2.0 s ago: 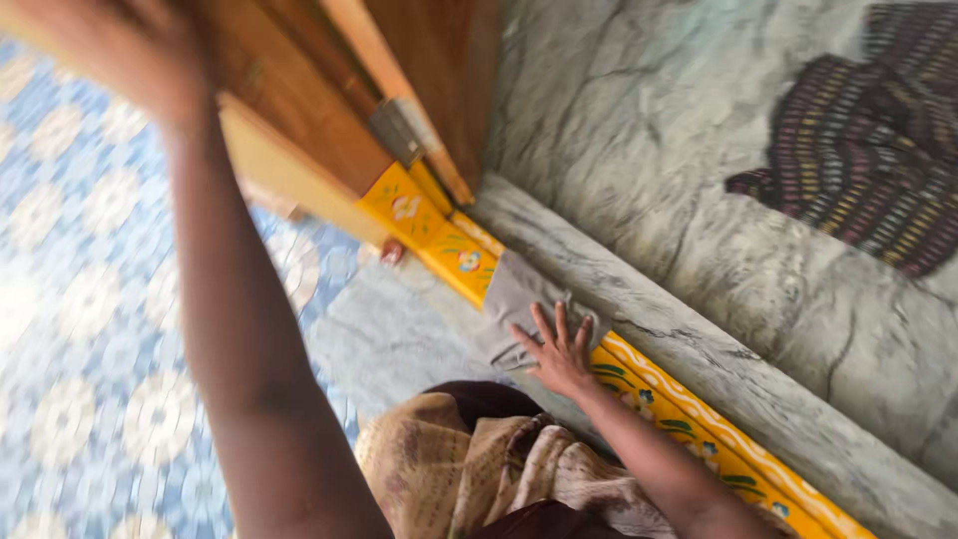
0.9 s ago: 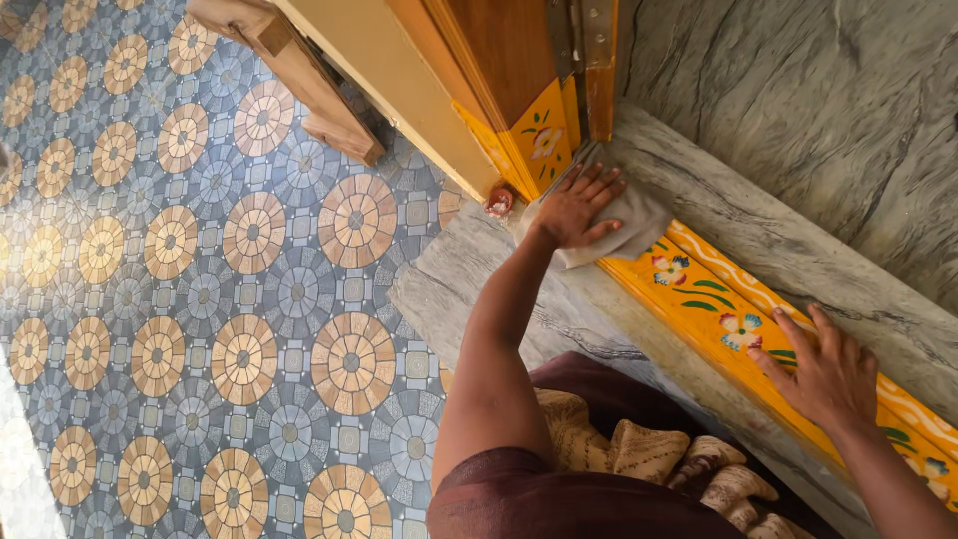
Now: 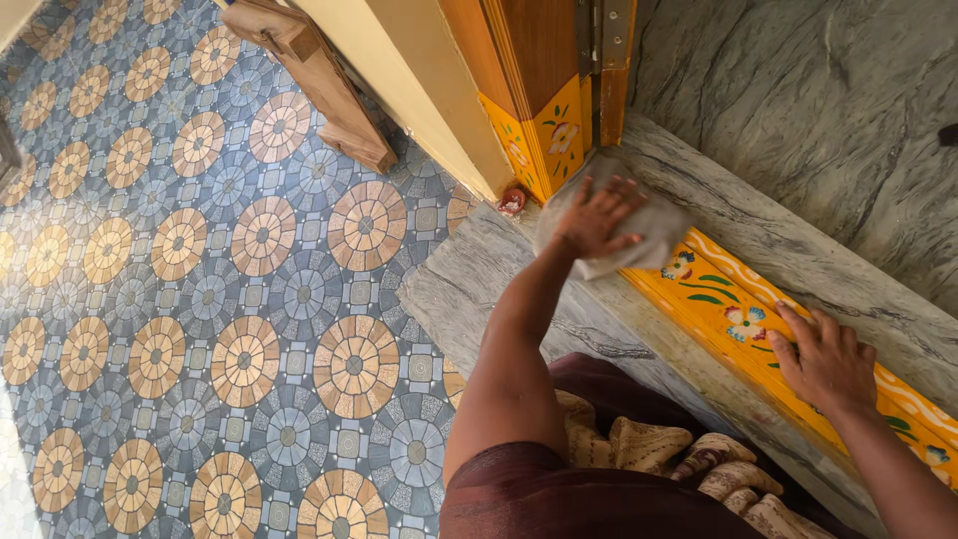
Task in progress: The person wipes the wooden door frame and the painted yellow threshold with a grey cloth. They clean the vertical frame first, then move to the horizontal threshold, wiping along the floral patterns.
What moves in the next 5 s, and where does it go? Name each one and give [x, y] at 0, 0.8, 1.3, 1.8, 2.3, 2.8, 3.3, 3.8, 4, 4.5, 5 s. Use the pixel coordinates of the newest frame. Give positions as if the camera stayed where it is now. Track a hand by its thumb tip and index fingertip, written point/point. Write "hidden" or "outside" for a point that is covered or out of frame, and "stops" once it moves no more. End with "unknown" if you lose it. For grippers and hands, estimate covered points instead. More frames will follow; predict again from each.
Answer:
grey cloth: [617, 222] [624, 233] [706, 294] [866, 443] outside [916, 443] outside outside outside [867, 411] [886, 434]
left hand: [642, 243]/[645, 195] [652, 250]/[647, 204] [735, 304]/[745, 263] [821, 379]/[843, 343] [819, 388]/[849, 344] [811, 353]/[839, 314] [806, 351]/[835, 316] [805, 349]/[833, 313] [805, 352]/[834, 315] [842, 415]/[895, 384] [836, 481]/[928, 455]
right hand: [775, 341]/[784, 307] [773, 342]/[784, 309] [733, 288]/[751, 255] [825, 434]/[878, 401] [931, 516]/outside [857, 419]/[922, 390] [900, 452]/outside [943, 450]/outside outside [809, 400]/[852, 377] [860, 486]/[938, 464]

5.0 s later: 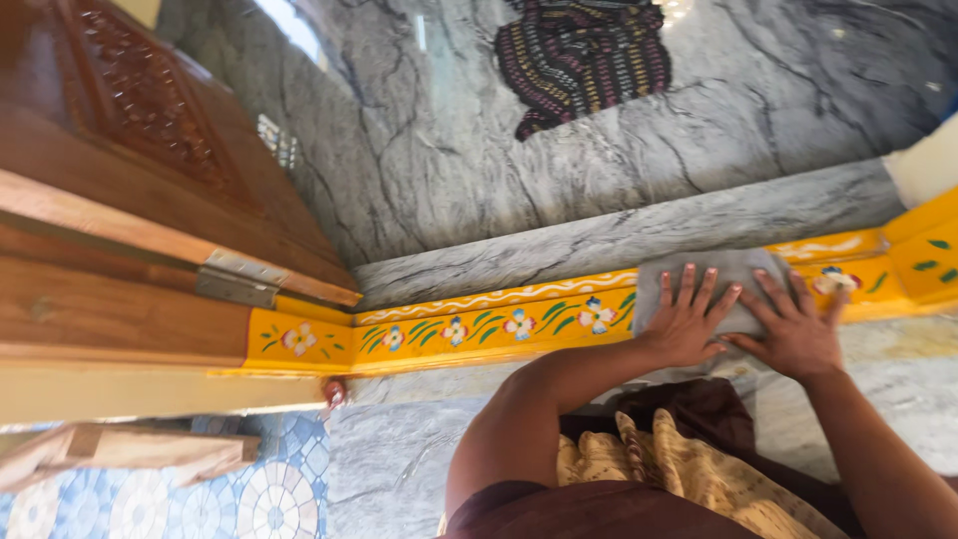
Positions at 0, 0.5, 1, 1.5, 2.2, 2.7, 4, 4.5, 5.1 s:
grey cloth: [709, 296] [649, 307] [499, 312] [584, 306] [481, 310] [483, 311] [428, 321] [516, 311] [564, 306]
left hand: [724, 351]/[735, 288] [649, 345]/[647, 281] [505, 347]/[486, 287] [622, 343]/[609, 281] [529, 316]/[509, 271] [530, 307]/[503, 270] [462, 307]/[435, 280] [566, 307]/[541, 270] [615, 313]/[600, 268]
right hand: [729, 343]/[740, 290] [701, 289]/[710, 260] [693, 280]/[711, 246] [696, 269]/[722, 247] [693, 270]/[718, 253] [701, 260]/[716, 251] [705, 263]/[720, 254] [706, 270]/[718, 258] [711, 270]/[723, 258]

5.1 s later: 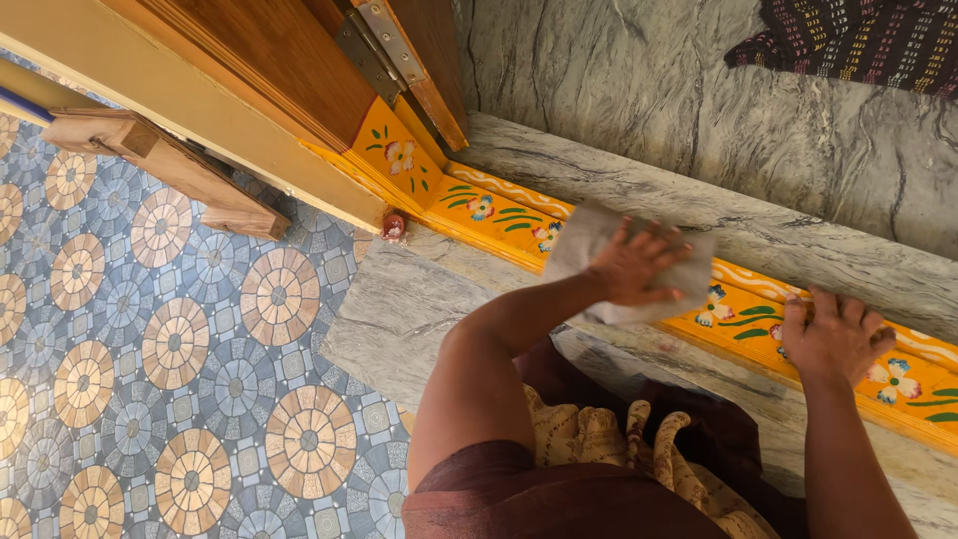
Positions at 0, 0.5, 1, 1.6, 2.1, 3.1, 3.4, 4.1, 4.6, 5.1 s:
grey cloth: [629, 265] [470, 204] [606, 258] [591, 255] [473, 207] [700, 300] [784, 351] [741, 309] [843, 352] [834, 347]
left hand: [679, 298]/[688, 245] [503, 183]/[480, 157] [660, 277]/[657, 227] [635, 282]/[640, 248] [502, 189]/[486, 177] [676, 254]/[677, 236] [667, 245]/[667, 229] [665, 250]/[669, 227] stops
right hand: [795, 302]/[814, 296] [786, 302]/[804, 298] [788, 305]/[808, 299] [794, 306]/[811, 298] [786, 304]/[805, 299] [673, 285]/[699, 260] [770, 332]/[806, 320] [727, 284]/[757, 266] [847, 309]/[862, 304] [835, 319]/[870, 305]

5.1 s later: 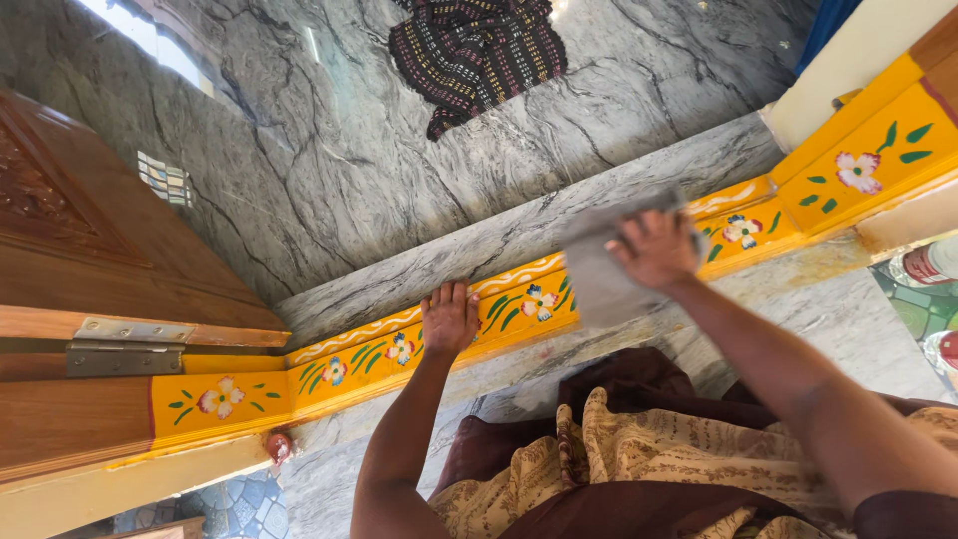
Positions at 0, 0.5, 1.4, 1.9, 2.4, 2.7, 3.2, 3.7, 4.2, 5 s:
grey cloth: [629, 262] [570, 293] [544, 305] [656, 242] [658, 235] [557, 296] [716, 223] [623, 244] [584, 282] [585, 278]
right hand: [609, 247]/[621, 220] [573, 329]/[552, 278] [540, 348]/[520, 291] [632, 240]/[650, 205] [631, 230]/[651, 201] [531, 308]/[531, 273] [713, 204]/[739, 181] [601, 242]/[614, 213] [563, 283]/[571, 262] [566, 287]/[565, 255]

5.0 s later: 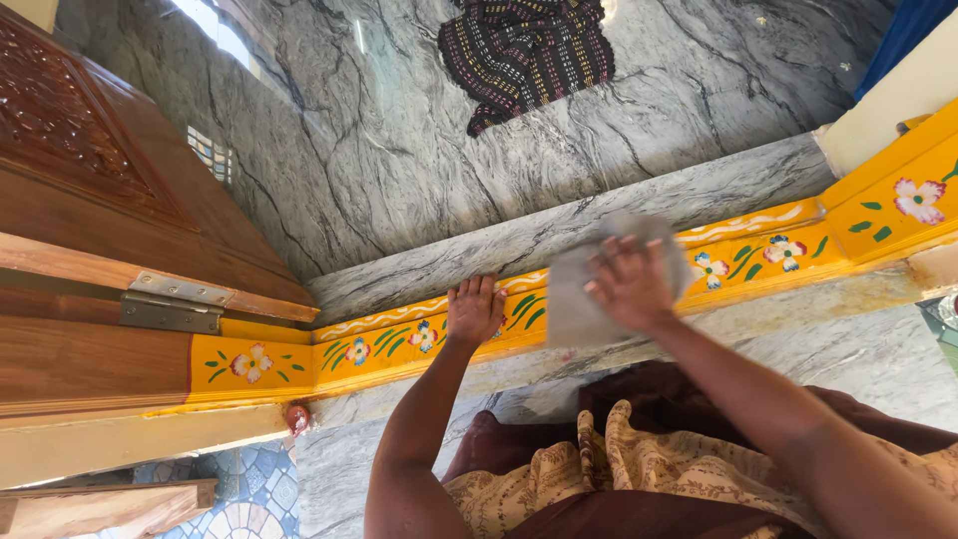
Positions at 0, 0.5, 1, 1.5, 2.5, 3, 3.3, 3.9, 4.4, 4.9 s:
grey cloth: [614, 281] [609, 277] [737, 238] [576, 299] [603, 287] [589, 290] [569, 292] [360, 345] [469, 305] [550, 302]
left hand: [502, 293]/[494, 276] [501, 293]/[493, 275] [503, 295]/[494, 278] [504, 293]/[493, 280] [521, 285]/[511, 262] [631, 329]/[613, 273] [609, 338]/[590, 272] [372, 337]/[352, 316] [512, 318]/[496, 278] [588, 344]/[581, 286]
right hand: [594, 289]/[595, 257] [583, 279]/[593, 258] [724, 225]/[741, 208] [553, 309]/[556, 282] [578, 289]/[587, 254] [656, 250]/[663, 225] [650, 248]/[661, 236] stops

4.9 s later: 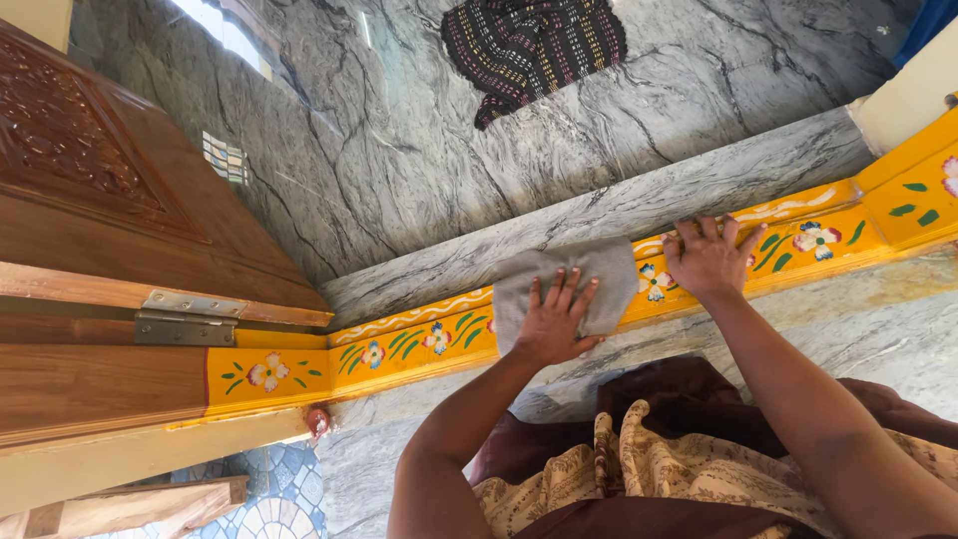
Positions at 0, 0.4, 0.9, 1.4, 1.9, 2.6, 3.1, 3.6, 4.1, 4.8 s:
grey cloth: [563, 295] [462, 313] [380, 338] [508, 300] [546, 302] [375, 338] [549, 295] [459, 311] [375, 337] [547, 293]
left hand: [602, 338]/[594, 278] [487, 319]/[478, 285] [385, 325]/[363, 311] [546, 311]/[520, 270] [587, 330]/[566, 274] [392, 320]/[367, 308] [587, 323]/[569, 272] [487, 327]/[475, 290] [396, 330]/[371, 310] [584, 332]/[574, 285]

